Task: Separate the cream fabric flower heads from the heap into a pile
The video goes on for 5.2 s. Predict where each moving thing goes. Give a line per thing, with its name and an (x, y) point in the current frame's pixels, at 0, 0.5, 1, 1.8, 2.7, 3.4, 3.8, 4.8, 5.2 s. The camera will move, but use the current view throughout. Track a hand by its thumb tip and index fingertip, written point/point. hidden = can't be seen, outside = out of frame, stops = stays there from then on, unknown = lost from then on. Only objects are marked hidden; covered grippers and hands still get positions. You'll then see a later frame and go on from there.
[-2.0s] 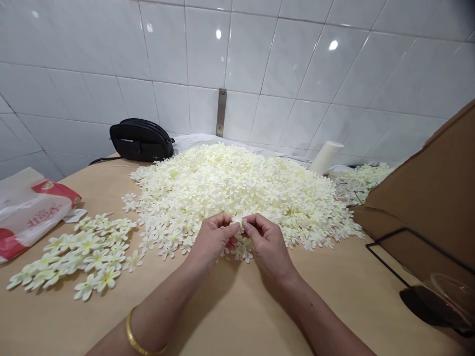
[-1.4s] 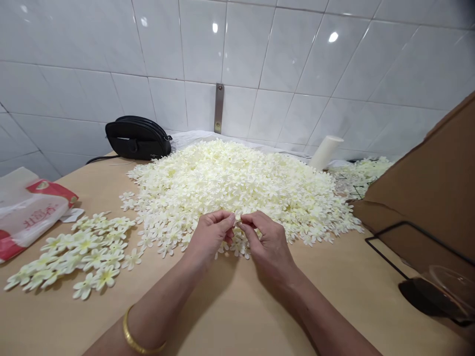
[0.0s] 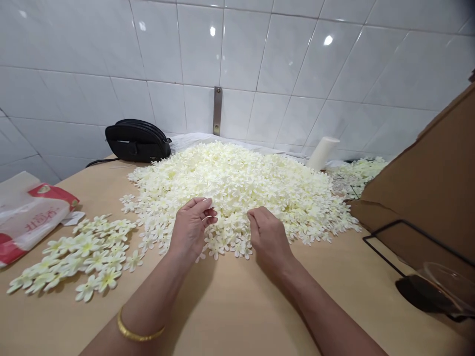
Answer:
left hand: (216, 200)/(210, 203) (240, 220)/(234, 218) (245, 219)/(240, 224) (238, 212)/(237, 222) (240, 216)/(234, 220) (236, 217)/(231, 219) (238, 210)/(237, 222) (239, 214)/(230, 230) (237, 209)/(238, 226)
right hand: (251, 217)/(245, 223) (250, 214)/(242, 211) (245, 218)/(246, 225) (247, 217)/(247, 227) (248, 217)/(247, 225) (254, 215)/(244, 216) (247, 222)/(239, 227) (248, 218)/(241, 217) (248, 223)/(242, 231)

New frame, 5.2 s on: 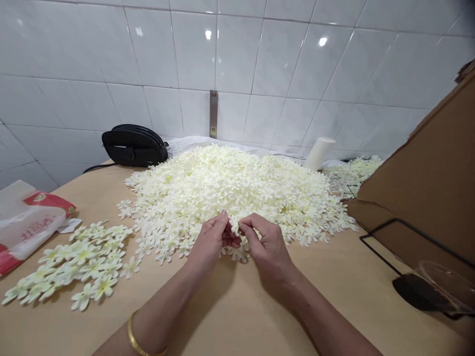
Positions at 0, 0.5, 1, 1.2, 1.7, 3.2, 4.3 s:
left hand: (232, 213)/(234, 230) (240, 224)/(237, 230) (239, 221)/(235, 231) (237, 220)/(231, 228) (230, 215)/(223, 223) (236, 222)/(228, 226) (241, 223)/(240, 227)
right hand: (244, 227)/(238, 236) (246, 223)/(245, 232) (243, 224)/(244, 234) (247, 221)/(245, 231) (249, 220)/(242, 222) (250, 216)/(242, 215) (244, 218)/(249, 230)

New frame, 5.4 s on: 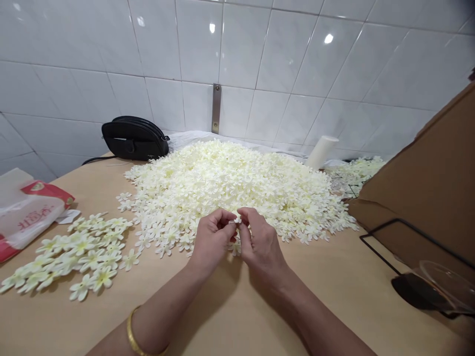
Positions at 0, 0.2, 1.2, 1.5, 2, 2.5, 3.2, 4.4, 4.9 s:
small stack of cream fabric flower heads: (237, 219) (236, 219) (239, 218) (242, 220) (253, 214) (242, 222) (242, 219) stops
left hand: (240, 225)/(238, 223) (239, 225)/(235, 217) (241, 216)/(232, 231) (247, 223)/(237, 236) (232, 213)/(227, 223) (248, 224)/(242, 224) (246, 221)/(244, 229) (245, 221)/(241, 226) (241, 217)/(240, 219)
right hand: (245, 227)/(237, 217) (245, 222)/(240, 212) (247, 216)/(239, 215) (246, 215)/(245, 225) (258, 207)/(260, 216) (248, 212)/(249, 226) (242, 219)/(244, 222) (248, 214)/(250, 218) (249, 214)/(249, 217)

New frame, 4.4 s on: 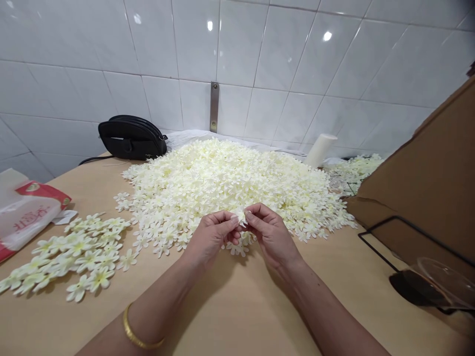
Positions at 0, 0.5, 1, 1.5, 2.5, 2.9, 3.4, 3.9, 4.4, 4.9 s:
left hand: (243, 219)/(239, 225) (239, 216)/(238, 218) (222, 211)/(219, 218) (222, 206)/(217, 211) (239, 219)/(234, 223) (241, 221)/(239, 223) (243, 225)/(232, 226) (241, 221)/(232, 227) (240, 215)/(231, 232) (229, 205)/(220, 220)
right hand: (246, 212)/(248, 217) (246, 213)/(247, 216) (251, 208)/(252, 216) (251, 209)/(252, 218) (240, 215)/(243, 221) (241, 215)/(241, 216) (244, 219)/(240, 213) (249, 209)/(241, 209) (240, 215)/(237, 223) (246, 213)/(249, 215)

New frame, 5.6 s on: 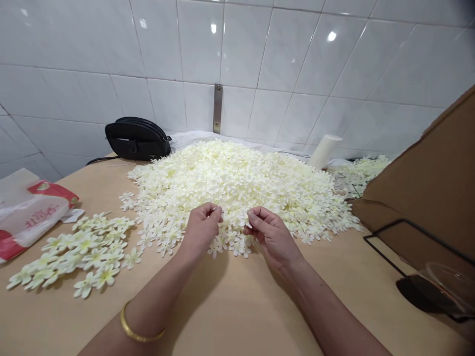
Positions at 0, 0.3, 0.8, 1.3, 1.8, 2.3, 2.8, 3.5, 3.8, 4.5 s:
left hand: (224, 205)/(221, 216) (238, 215)/(234, 211) (245, 220)/(238, 230) (240, 211)/(234, 231) (243, 219)/(236, 224) (239, 213)/(234, 222) (244, 217)/(241, 228) (244, 218)/(235, 222) (242, 217)/(237, 224) (238, 212)/(230, 229)
right hand: (248, 212)/(250, 221) (245, 215)/(247, 223) (243, 215)/(236, 226) (241, 217)/(244, 230) (244, 213)/(248, 232) (244, 216)/(248, 227) (247, 212)/(252, 232) (245, 216)/(244, 227) (246, 217)/(246, 229) (249, 215)/(242, 213)

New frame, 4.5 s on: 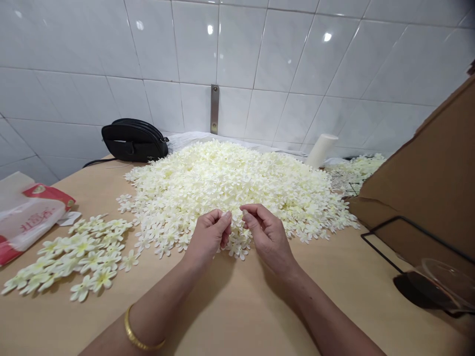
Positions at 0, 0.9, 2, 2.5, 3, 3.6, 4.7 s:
left hand: (235, 212)/(227, 230) (222, 207)/(214, 222) (200, 264)/(203, 271) (135, 290)/(140, 289) (137, 250)/(149, 249) (126, 238)/(134, 243) (238, 295)/(227, 293)
right hand: (246, 216)/(240, 213) (245, 219)/(237, 219) (237, 225)/(236, 213) (235, 227)/(235, 217) (235, 230)/(233, 223) (234, 230)/(232, 222) (240, 227)/(237, 223)

